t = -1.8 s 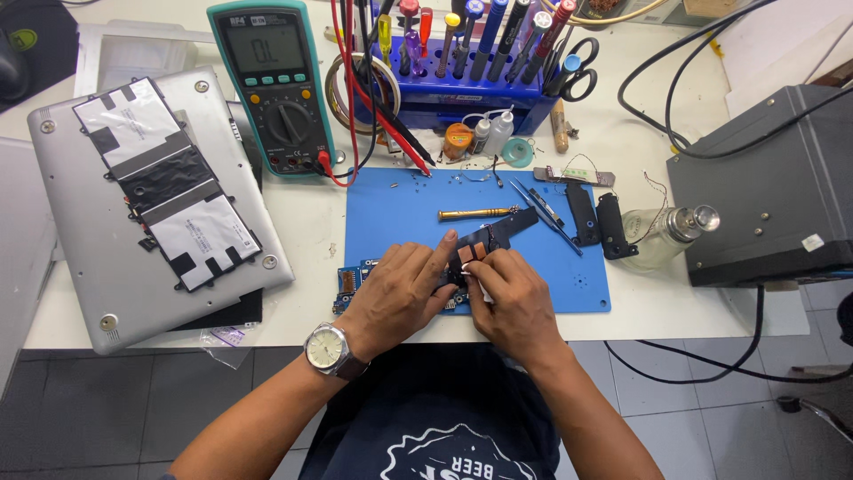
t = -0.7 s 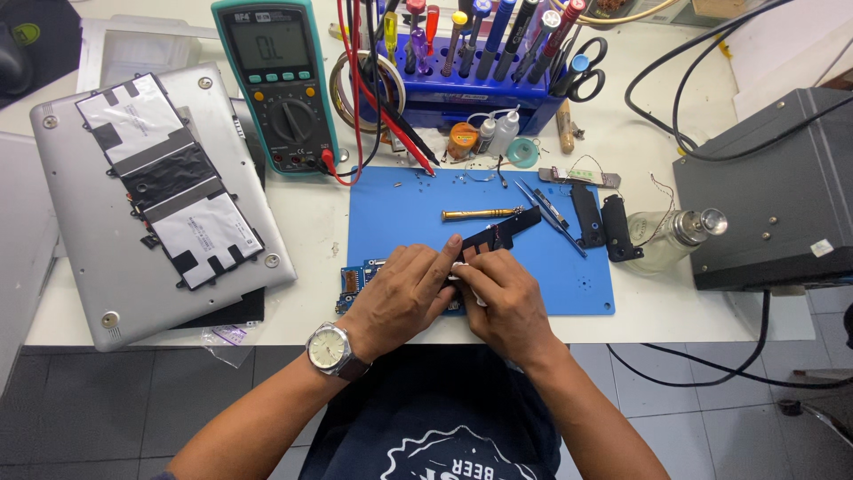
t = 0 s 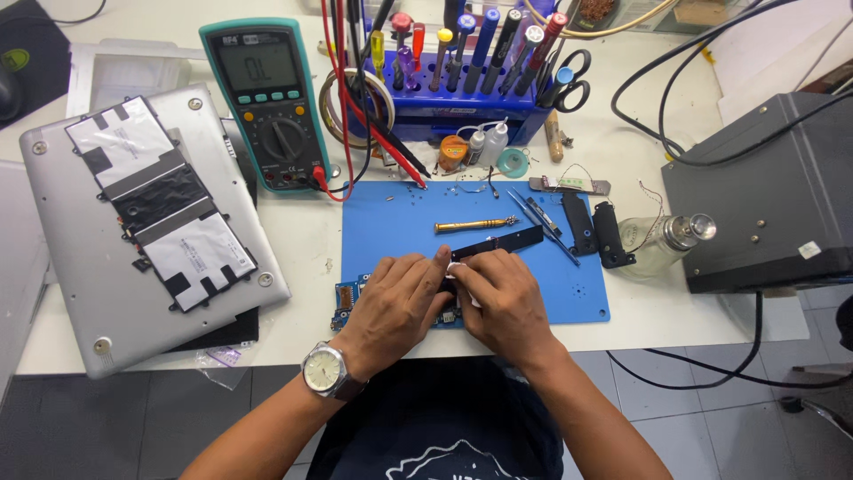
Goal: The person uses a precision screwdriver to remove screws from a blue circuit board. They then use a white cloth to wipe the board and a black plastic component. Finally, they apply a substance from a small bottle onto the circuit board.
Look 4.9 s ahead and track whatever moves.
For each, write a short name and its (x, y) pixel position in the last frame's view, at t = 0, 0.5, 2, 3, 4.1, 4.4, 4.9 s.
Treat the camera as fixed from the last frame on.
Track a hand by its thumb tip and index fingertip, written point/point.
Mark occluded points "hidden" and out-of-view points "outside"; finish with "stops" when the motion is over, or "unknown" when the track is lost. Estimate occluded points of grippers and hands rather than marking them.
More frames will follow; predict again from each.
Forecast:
blue circuit board: (365, 293) (441, 304) (428, 298) (451, 272) (491, 275) (495, 259) (478, 264)
black plate with copper pads: (472, 249) (473, 247) (420, 232) (348, 252) stops
white cloth: (454, 269) (476, 264) hidden hidden (580, 259) (620, 271) (550, 268)
left hand: (445, 292)/(451, 249) (447, 290)/(436, 245) (394, 281)/(380, 235) (367, 287)/(330, 271) (482, 295)/(478, 244) (488, 282)/(480, 224) (463, 287)/(459, 233)
right hand: (459, 274)/(449, 272) (474, 269)/(470, 251) (448, 336)/(450, 273) (490, 312)/(486, 237) (571, 253)/(569, 227) (601, 267)/(605, 238) (541, 267)/(536, 245)

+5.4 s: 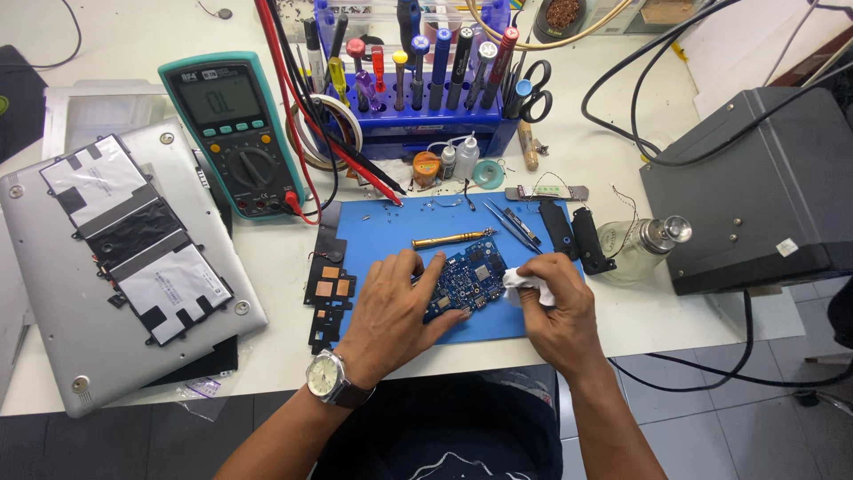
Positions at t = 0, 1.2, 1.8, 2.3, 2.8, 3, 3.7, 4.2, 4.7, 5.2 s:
white cloth: (526, 284) (496, 283) (491, 285) (483, 290) (491, 291) (488, 287) (499, 293) (505, 283) stops
right hand: (524, 281)/(516, 275) (488, 278)/(489, 268) (489, 283)/(486, 270) (487, 286)/(475, 276) (487, 287)/(477, 281) (484, 283)/(477, 273) (489, 285)/(488, 283) (496, 278)/(494, 277) (498, 273)/(497, 274) (497, 268)/(494, 265)

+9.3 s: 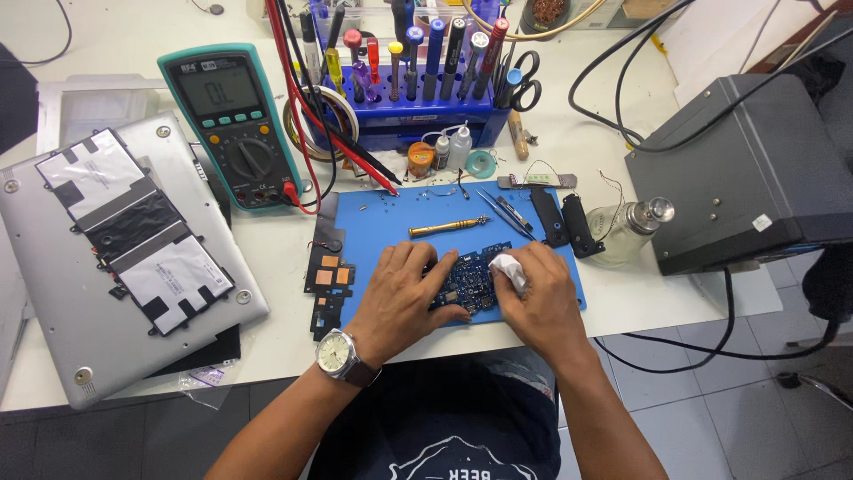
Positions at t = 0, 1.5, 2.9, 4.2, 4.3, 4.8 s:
white cloth: (509, 271) (552, 264) (488, 266) (481, 275) (481, 275) (516, 275)
left hand: (468, 315)/(456, 252) (466, 313)/(459, 253) (461, 299)/(460, 235) stops
right hand: (496, 268)/(498, 262) (539, 258)/(544, 250) (502, 280)/(489, 267) (484, 282)/(476, 278) (484, 281)/(477, 278) (511, 273)/(501, 265)

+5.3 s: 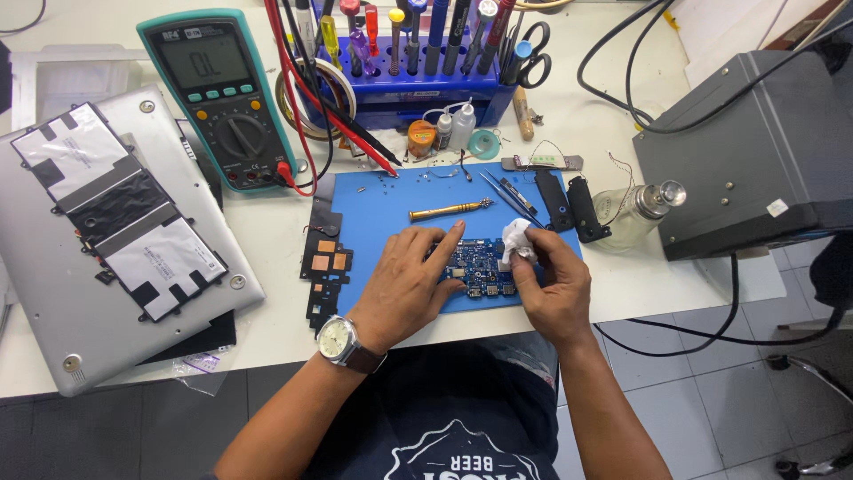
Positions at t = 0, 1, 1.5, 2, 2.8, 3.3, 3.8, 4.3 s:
white cloth: (517, 241) (481, 263) (480, 263) (482, 263) (480, 260) (481, 251) (467, 256) (470, 253)
left hand: (462, 282)/(461, 221) (463, 283)/(458, 235) (464, 282)/(457, 233) (463, 281)/(456, 226) (466, 279)/(453, 213) (464, 281)/(448, 209) (463, 284)/(452, 224) (459, 283)/(449, 229)
right hand: (515, 258)/(523, 236) (489, 274)/(482, 266) (493, 266)/(482, 269) (496, 266)/(485, 266) (502, 262)/(486, 266) (497, 248)/(485, 255) (479, 258)/(479, 262) (472, 255)/(469, 256)

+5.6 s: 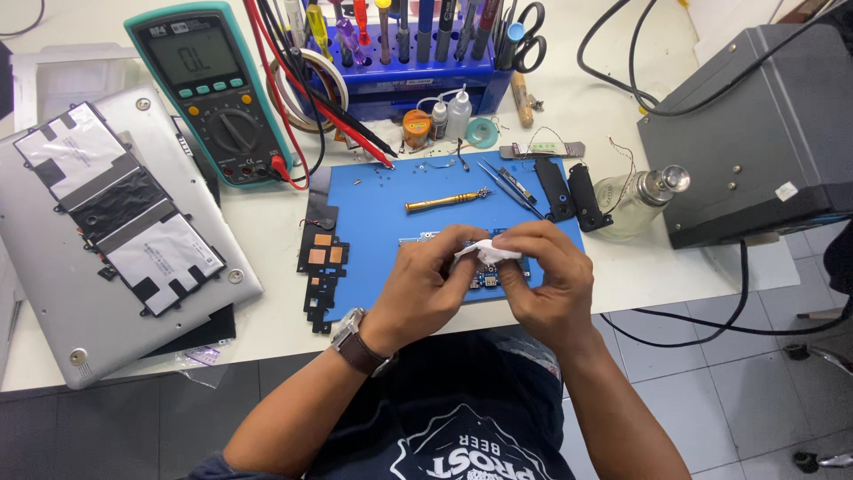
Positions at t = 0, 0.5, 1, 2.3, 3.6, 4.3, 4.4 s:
blue circuit board: (475, 271) (475, 271) (451, 261) (456, 226) (460, 226) (471, 233) (472, 234)
white cloth: (489, 252) (469, 225) (530, 233) (523, 270) (565, 209) stops
left hand: (475, 254)/(487, 241) (451, 243)/(470, 205) (429, 271)/(417, 228) (429, 235)/(437, 231) (466, 259)/(448, 205) (448, 237)/(446, 203) (448, 241)/(455, 218)
right hand: (500, 249)/(495, 245) (456, 279)/(475, 224) (537, 239)/(537, 228) (501, 274)/(518, 240) (527, 246)/(524, 212) (545, 242)/(542, 211) (543, 244)/(542, 213)

